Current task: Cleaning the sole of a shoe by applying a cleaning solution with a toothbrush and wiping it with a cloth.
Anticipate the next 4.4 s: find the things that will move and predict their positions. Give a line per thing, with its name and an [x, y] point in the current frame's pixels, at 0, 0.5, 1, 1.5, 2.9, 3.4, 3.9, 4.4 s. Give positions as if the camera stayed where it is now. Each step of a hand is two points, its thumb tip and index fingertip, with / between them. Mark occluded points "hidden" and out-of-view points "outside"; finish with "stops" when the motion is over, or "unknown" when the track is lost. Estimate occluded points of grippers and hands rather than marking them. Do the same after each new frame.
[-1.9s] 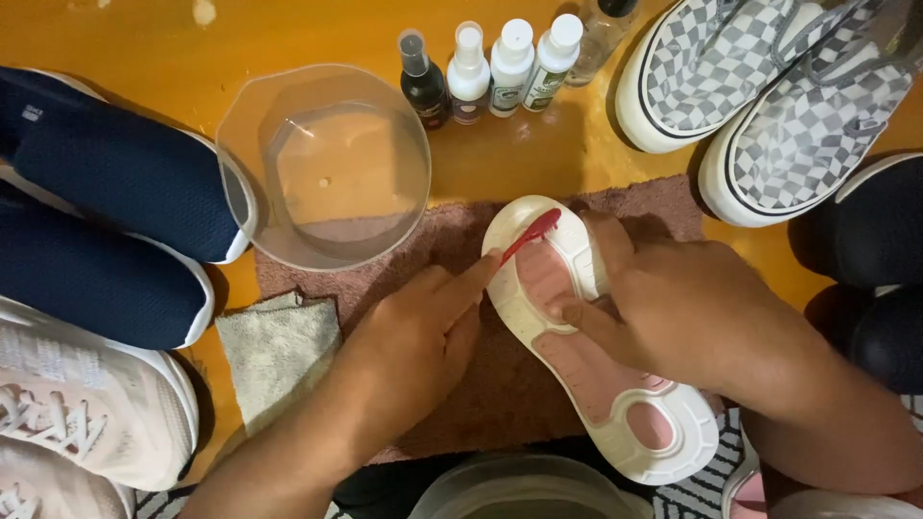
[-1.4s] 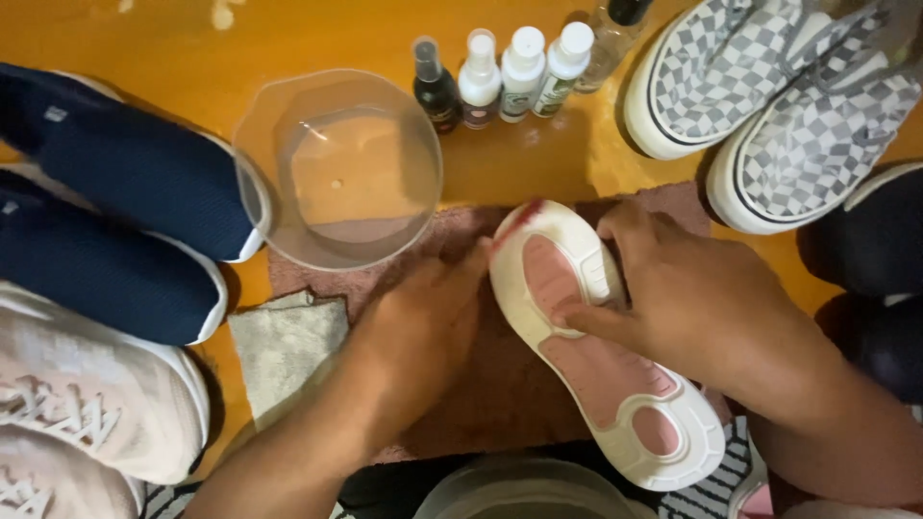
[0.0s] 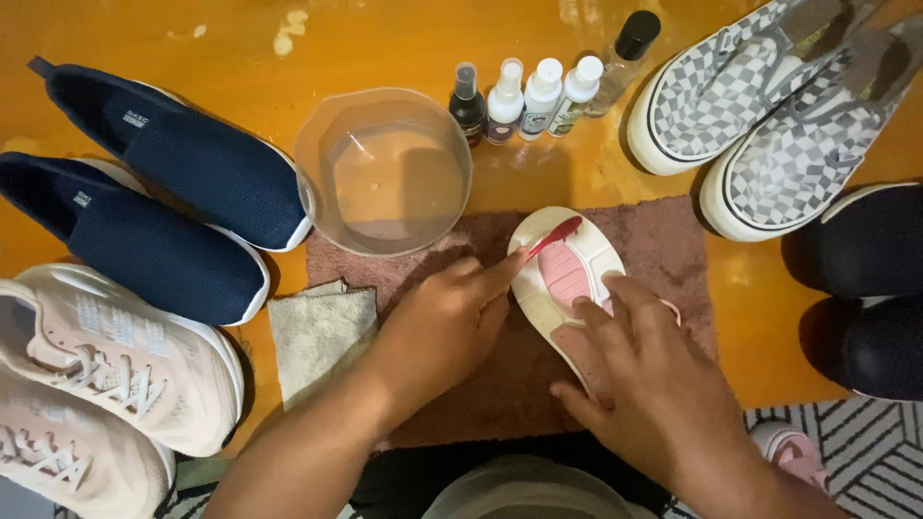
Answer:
pink sandal with white sole: [600, 336] [603, 337] [605, 328] [606, 327] [612, 329] stops
left hand: [501, 295]/[527, 255] [499, 287]/[527, 247] [504, 299]/[528, 257] [485, 283]/[509, 242] [507, 306]/[532, 263] [499, 290]/[523, 253] [501, 301]/[525, 261] [499, 290]/[521, 250]
right hand: [560, 396]/[580, 298] [572, 374]/[582, 302] [567, 366]/[573, 317] [572, 372]/[573, 297] [585, 380]/[582, 312] [603, 383]/[592, 310] [585, 372]/[580, 309] [587, 373]/[577, 308]

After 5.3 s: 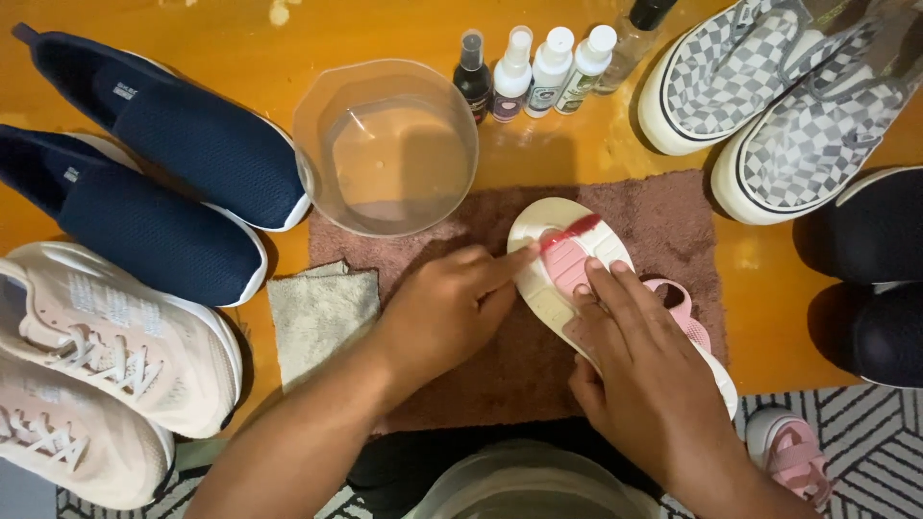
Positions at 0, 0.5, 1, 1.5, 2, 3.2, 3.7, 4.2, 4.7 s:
red toothbrush: [548, 242] [530, 225] [550, 237] [539, 233] [544, 238] [547, 257] [526, 233] [545, 249] [515, 225]
left hand: [513, 283]/[534, 246] [492, 267]/[516, 232] [513, 282]/[535, 240] [503, 278]/[531, 234] [506, 283]/[533, 242] [505, 296]/[534, 252] [486, 276]/[512, 236] [500, 288]/[531, 250] [483, 271]/[503, 231]
right hand: [586, 362]/[581, 299] [592, 361]/[582, 306] [594, 360]/[579, 289] [596, 360]/[576, 280] [591, 361]/[582, 297] stops

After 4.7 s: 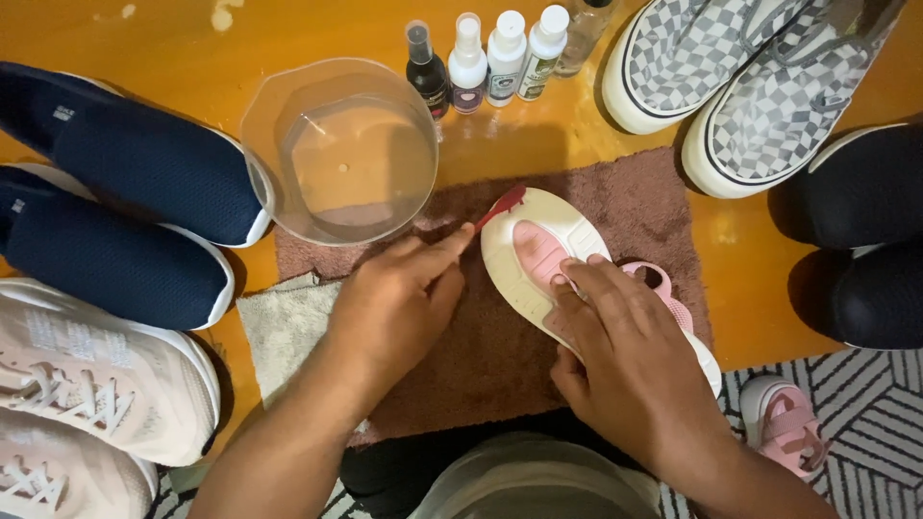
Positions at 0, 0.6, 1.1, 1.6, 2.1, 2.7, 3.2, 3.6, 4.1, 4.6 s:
red toothbrush: [483, 221] [473, 218] [483, 217] [513, 233] [508, 224] [508, 226] [513, 229] stops
left hand: [455, 271]/[471, 227] [446, 266]/[464, 223] [452, 265]/[469, 223] [479, 281]/[499, 238] [475, 278]/[500, 230] [480, 271]/[498, 232] [484, 270]/[502, 237] [486, 281]/[507, 240] [478, 275]/[494, 238] [481, 274]/[503, 236]

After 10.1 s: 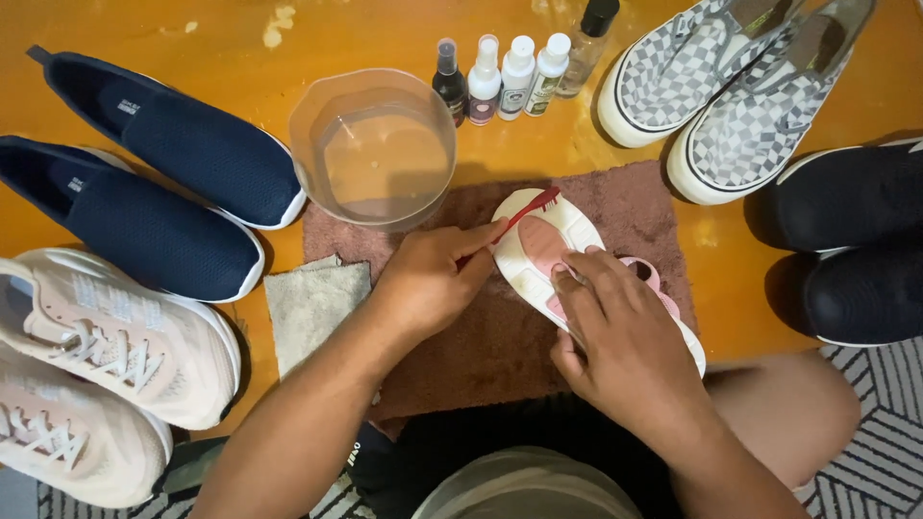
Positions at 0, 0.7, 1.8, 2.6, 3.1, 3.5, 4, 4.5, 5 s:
red toothbrush: [512, 222] [513, 223] [514, 219] [512, 217] [522, 220] [524, 219] [524, 222] [492, 207] [494, 207]
left hand: [487, 250]/[511, 223] [485, 254]/[509, 223] [486, 252]/[511, 218] [481, 252]/[507, 217] [491, 257]/[512, 220] [490, 256]/[512, 220] [490, 261]/[510, 226] [464, 249]/[479, 212] [465, 248]/[477, 210]

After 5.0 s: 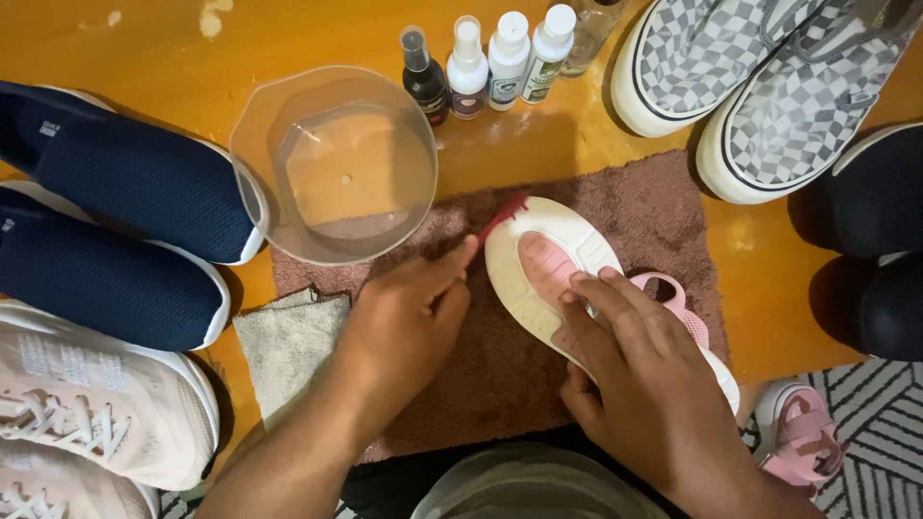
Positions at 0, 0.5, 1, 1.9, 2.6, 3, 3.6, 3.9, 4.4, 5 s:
red toothbrush: [486, 232] [488, 232] [479, 230] [481, 234] [533, 266] [520, 244] [547, 261] [556, 273] [569, 290] [548, 276]
pink sandal with white sole: [609, 308] [610, 309] [609, 310] [610, 311] [612, 310] [614, 310] [625, 319] stops
left hand: [454, 283]/[467, 236] [459, 282]/[473, 239] [452, 278]/[465, 232] [455, 286]/[465, 238] [496, 313]/[522, 268] [484, 294]/[509, 249] [500, 306]/[528, 271] [505, 315]/[536, 282] [510, 324]/[548, 294] [496, 318]/[526, 285]
right hand: [585, 363]/[569, 304] [587, 362]/[570, 301] [586, 365]/[569, 309] [587, 364]/[571, 304] [586, 364]/[571, 304] [588, 364]/[569, 302] [566, 378]/[549, 332] [584, 378]/[550, 332] [579, 374]/[552, 333] [569, 378]/[550, 332]

